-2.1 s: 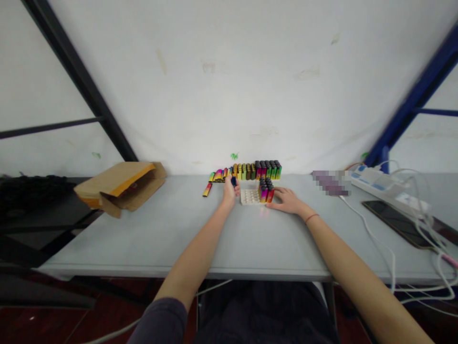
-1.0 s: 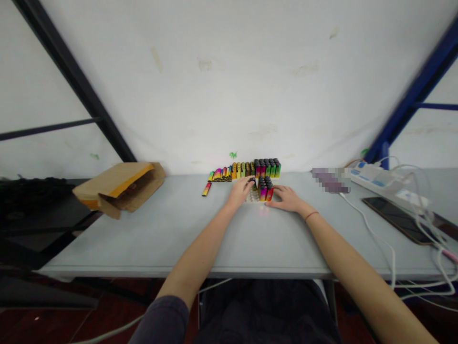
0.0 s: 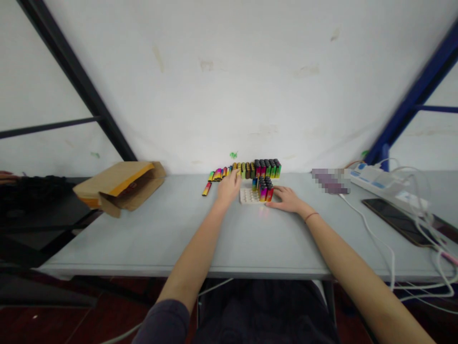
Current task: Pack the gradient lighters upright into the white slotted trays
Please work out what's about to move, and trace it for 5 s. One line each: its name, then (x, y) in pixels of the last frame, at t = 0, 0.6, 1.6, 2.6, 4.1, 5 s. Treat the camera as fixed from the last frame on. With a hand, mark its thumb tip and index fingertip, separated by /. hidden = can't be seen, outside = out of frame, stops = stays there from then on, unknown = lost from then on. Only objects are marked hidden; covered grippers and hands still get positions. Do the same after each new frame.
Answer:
red-yellow gradient lighter: (207, 188) hidden (241, 181) (245, 183) (255, 187) (255, 187)
green-yellow gradient lighter: (211, 176) (211, 176) (211, 176) (211, 176) hidden (213, 186)
left hand: (237, 177)/(240, 175) (219, 178)/(219, 182) (236, 169)/(241, 183) (241, 168)/(247, 183) (218, 180)/(218, 171) (212, 192)/(212, 190)

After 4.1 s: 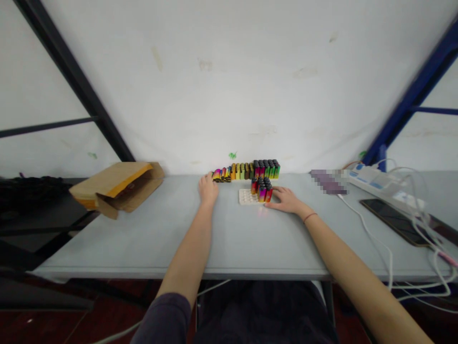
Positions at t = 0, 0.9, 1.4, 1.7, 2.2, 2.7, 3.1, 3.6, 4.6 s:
green-yellow gradient lighter: hidden (212, 186) (226, 184) (236, 183) (233, 180) (231, 179) (231, 179) (252, 181) (254, 190)
left hand: (217, 180)/(217, 171) (211, 193)/(211, 190) unknown

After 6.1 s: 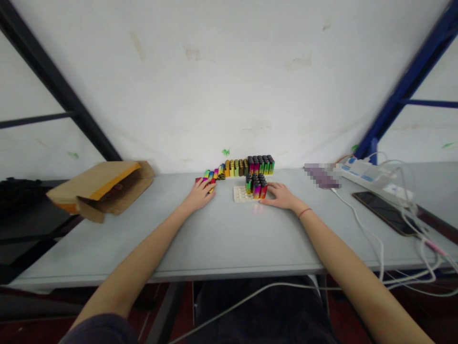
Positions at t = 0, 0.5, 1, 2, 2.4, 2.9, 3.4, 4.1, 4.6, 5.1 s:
purple-yellow gradient lighter: hidden (213, 190) (208, 200) (216, 199) (216, 199) (223, 200) (233, 182) (226, 192) stops
blue-yellow gradient lighter: (211, 175) (210, 179) (209, 184) (218, 185) stops
left hand: (213, 191)/(216, 185) (222, 195)/(217, 178) (218, 206)/(213, 191) (221, 203)/(220, 193) (220, 201)/(212, 188) (226, 202)/(219, 202) (240, 180)/(237, 182) (223, 176)/(226, 195) (219, 174)/(225, 192) (222, 176)/(223, 192)

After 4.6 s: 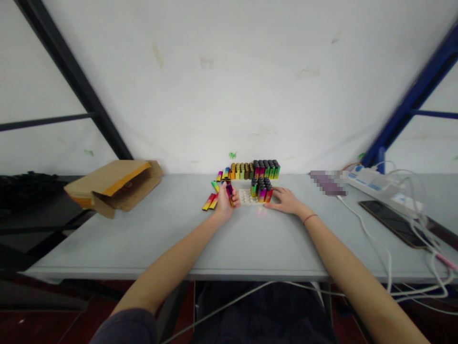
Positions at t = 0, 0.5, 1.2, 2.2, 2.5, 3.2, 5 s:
purple-yellow gradient lighter: (230, 192) (230, 191) (244, 189) (251, 193) (252, 195) (252, 195) (255, 192)
left hand: (225, 176)/(231, 193) (229, 178)/(229, 193) (248, 187)/(246, 185) (254, 196)/(255, 190) stops

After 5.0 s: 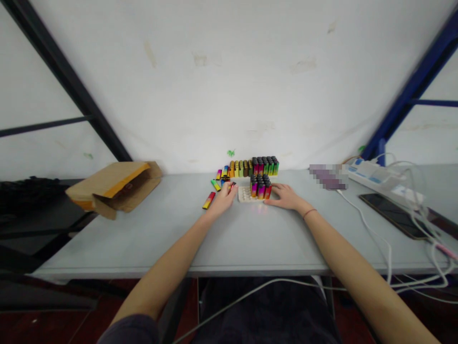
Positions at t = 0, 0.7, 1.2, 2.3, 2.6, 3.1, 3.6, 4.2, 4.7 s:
red-yellow gradient lighter: hidden (223, 191) (224, 190) (230, 192) (247, 191) (253, 192) stops
red-yellow gradient lighter: (209, 201) (209, 201) (209, 201) (209, 201) (209, 201) (209, 201) (209, 201) (217, 192) (231, 192)

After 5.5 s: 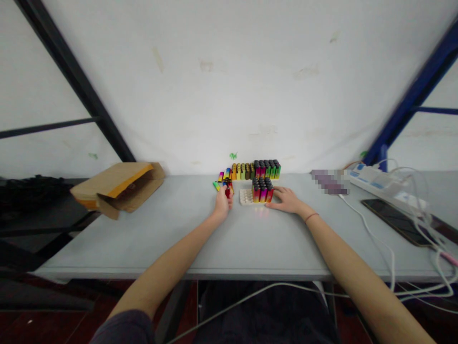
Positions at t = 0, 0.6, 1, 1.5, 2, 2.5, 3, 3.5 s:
red-yellow gradient lighter: (228, 194) (227, 193) (229, 189) (244, 179) (248, 185) stops
green-yellow gradient lighter: (216, 186) (216, 186) (216, 186) (216, 186) (216, 186) (216, 186) (215, 185) (218, 176)
left hand: (226, 182)/(227, 196) (225, 180)/(227, 196) (228, 175)/(231, 189) (246, 174)/(247, 173) (248, 181)/(250, 178) (238, 177)/(241, 176) (218, 187)/(214, 187) (224, 174)/(219, 174)

